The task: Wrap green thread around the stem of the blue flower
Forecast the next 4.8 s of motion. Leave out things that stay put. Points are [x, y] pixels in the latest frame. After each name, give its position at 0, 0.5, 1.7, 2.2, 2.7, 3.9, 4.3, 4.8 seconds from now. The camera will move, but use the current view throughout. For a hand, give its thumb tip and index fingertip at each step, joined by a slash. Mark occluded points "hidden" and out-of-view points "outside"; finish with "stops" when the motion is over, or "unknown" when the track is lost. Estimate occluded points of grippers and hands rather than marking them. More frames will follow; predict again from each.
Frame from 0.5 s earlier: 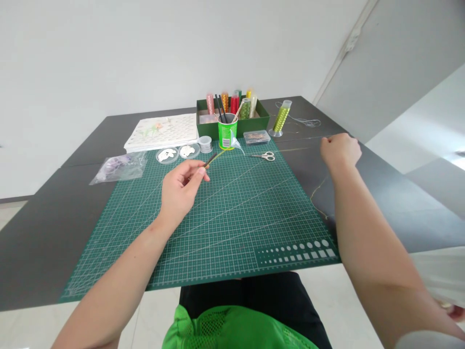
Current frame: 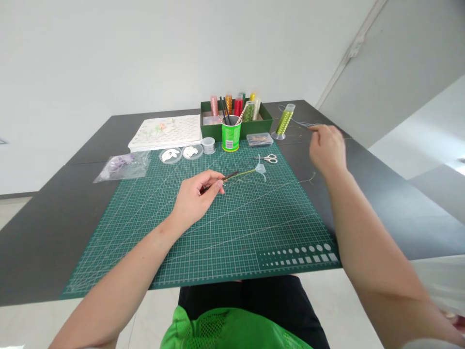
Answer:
blue flower with green stem and dark stick: [238, 174] [251, 197] [205, 146] [204, 150] [228, 163] [246, 177] [252, 184] [250, 181]
green thread: [300, 181] [342, 207] [320, 172] [309, 182] [293, 196] [313, 226] [230, 210] [232, 218]
left hand: [222, 182]/[225, 183] [234, 199]/[237, 203] [200, 164]/[202, 163] [196, 164]/[200, 165] [216, 176]/[220, 178] [227, 190]/[232, 187] [231, 194]/[235, 194] [231, 192]/[236, 194]
right hand: [312, 138]/[304, 133] [246, 175]/[261, 198] [296, 156]/[306, 166] unknown

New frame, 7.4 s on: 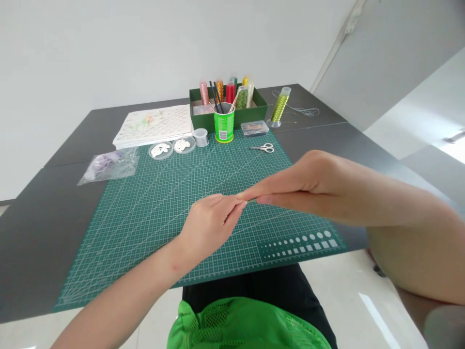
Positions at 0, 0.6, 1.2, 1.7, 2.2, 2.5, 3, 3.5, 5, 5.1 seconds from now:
blue flower with green stem and dark stick: [262, 189] [277, 202] [257, 179] [242, 167] [240, 167] [237, 165] [250, 172] [245, 168] [250, 173] [250, 173]
green thread: [244, 201] [248, 192] [377, 203] [374, 202] [334, 203] [337, 202] [335, 210] [326, 210] stops
left hand: [242, 203]/[246, 204] [248, 209]/[248, 206] [245, 196]/[251, 194] [241, 185]/[243, 187] [238, 185]/[240, 188] [237, 182]/[239, 184] [242, 189]/[247, 189] [237, 185]/[228, 184] [237, 195]/[240, 195] [236, 196]/[239, 196]
right hand: [260, 199]/[238, 210] [256, 181]/[242, 183] [257, 195]/[245, 199] [259, 171]/[247, 165] [238, 183]/[238, 196] [268, 180]/[284, 205] [242, 171]/[231, 177] [234, 183]/[232, 184] [238, 187]/[247, 195] [239, 187]/[246, 195]

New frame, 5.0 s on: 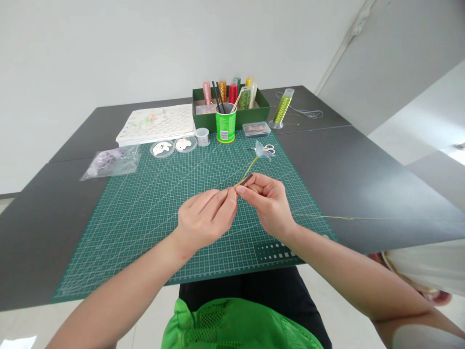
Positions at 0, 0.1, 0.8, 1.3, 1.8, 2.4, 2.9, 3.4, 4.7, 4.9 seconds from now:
blue flower with green stem and dark stick: [248, 174] [248, 174] [250, 177] [253, 173] [252, 178] [245, 181] [250, 171] [254, 174] [264, 191] [264, 191]
left hand: [234, 196]/[237, 195] [233, 196]/[236, 197] [232, 191]/[230, 201] [240, 195]/[238, 195] [231, 192]/[234, 195] [229, 194]/[226, 204] [243, 195]/[242, 200] [243, 193]/[243, 206] [243, 201]/[241, 209] [243, 200]/[242, 210]
right hand: [235, 187]/[244, 196] [236, 187]/[243, 196] [235, 191]/[237, 198] [238, 187]/[240, 194] [237, 191]/[238, 195] [236, 194]/[242, 203] [239, 185]/[238, 193] [238, 189]/[240, 194] [241, 200]/[245, 200] [243, 199]/[245, 200]

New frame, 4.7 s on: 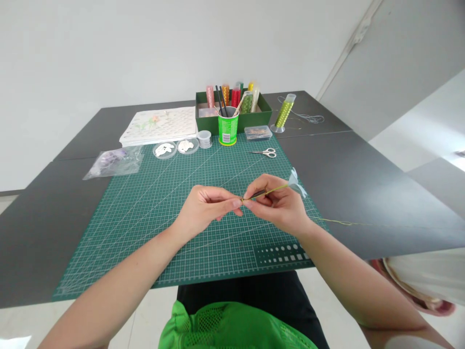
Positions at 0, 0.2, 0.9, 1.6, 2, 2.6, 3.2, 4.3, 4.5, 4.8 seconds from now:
blue flower with green stem and dark stick: [264, 194] [264, 195] [265, 199] [261, 209] [261, 211] [263, 209] [264, 214] [271, 227] [270, 222] [262, 202]
left hand: [244, 204]/[242, 212] [244, 203]/[242, 212] [246, 211]/[233, 215] [246, 219]/[232, 220] [245, 221]/[232, 222] [245, 218]/[235, 221] [242, 219]/[235, 223] [246, 230]/[240, 232] [246, 226]/[239, 230] [241, 211]/[231, 217]
right hand: [241, 203]/[246, 203] [244, 202]/[246, 203] [244, 210]/[243, 211] [242, 216]/[236, 216] [242, 217]/[238, 218] [242, 214]/[242, 217] [244, 201]/[243, 202] [236, 206]/[240, 210] [233, 206]/[240, 210] [232, 203]/[242, 206]

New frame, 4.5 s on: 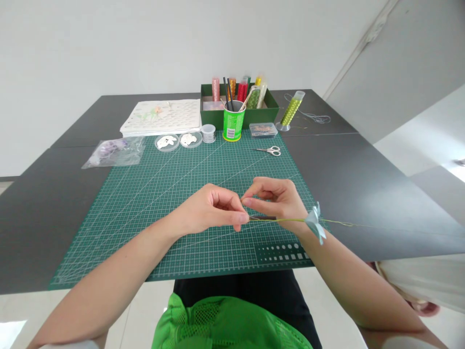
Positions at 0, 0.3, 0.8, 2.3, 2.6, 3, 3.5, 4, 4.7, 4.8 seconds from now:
blue flower with green stem and dark stick: [276, 219] [269, 199] [249, 169] [260, 176] [256, 174] [258, 187] [267, 198] [267, 186] [258, 182] [259, 188]
green thread: [333, 221] [331, 222] [238, 191] [245, 192] [245, 199] [245, 196] [245, 183] [318, 197] [254, 203] [254, 200]
left hand: [251, 222]/[243, 226] [247, 207]/[236, 213] [227, 178]/[230, 178] [234, 188]/[239, 184] [232, 187]/[239, 185] [235, 193]/[239, 194] [243, 204]/[243, 208] [241, 196]/[243, 195] [235, 192]/[239, 194] [237, 196]/[240, 199]
right hand: [238, 202]/[245, 206] [237, 199]/[247, 203] [249, 209]/[244, 217] [249, 196]/[248, 200] [258, 216]/[256, 217] [255, 217]/[263, 224] [244, 166]/[245, 170] [249, 194]/[250, 199] [272, 225]/[269, 231] [270, 215]/[269, 223]

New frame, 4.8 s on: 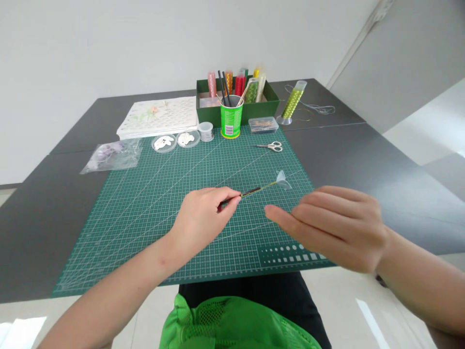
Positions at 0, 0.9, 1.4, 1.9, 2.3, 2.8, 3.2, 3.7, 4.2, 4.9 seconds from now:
blue flower with green stem and dark stick: [260, 188] [276, 202] [247, 166] [251, 179] [265, 210] [280, 218] [270, 188] [255, 178] [253, 183] [239, 163]
green thread: [254, 203] [249, 195] [239, 189] [244, 196] [255, 204] [256, 203] [250, 193] [249, 186] [307, 155] [297, 189]
left hand: [237, 198]/[240, 201] [247, 206]/[247, 211] [224, 182]/[227, 185] [231, 191]/[231, 193] [246, 211]/[245, 216] [255, 217]/[253, 221] [242, 198]/[244, 200] [233, 189]/[241, 185] [231, 189]/[238, 189] [219, 175]/[225, 172]
right hand: [273, 219]/[271, 228] [243, 183]/[245, 187] [253, 203]/[250, 204] [258, 208]/[257, 209] [259, 197]/[262, 200] [255, 191]/[256, 193] [253, 192]/[252, 196] [253, 188]/[249, 186] [342, 130]/[272, 134] [318, 139]/[320, 140]

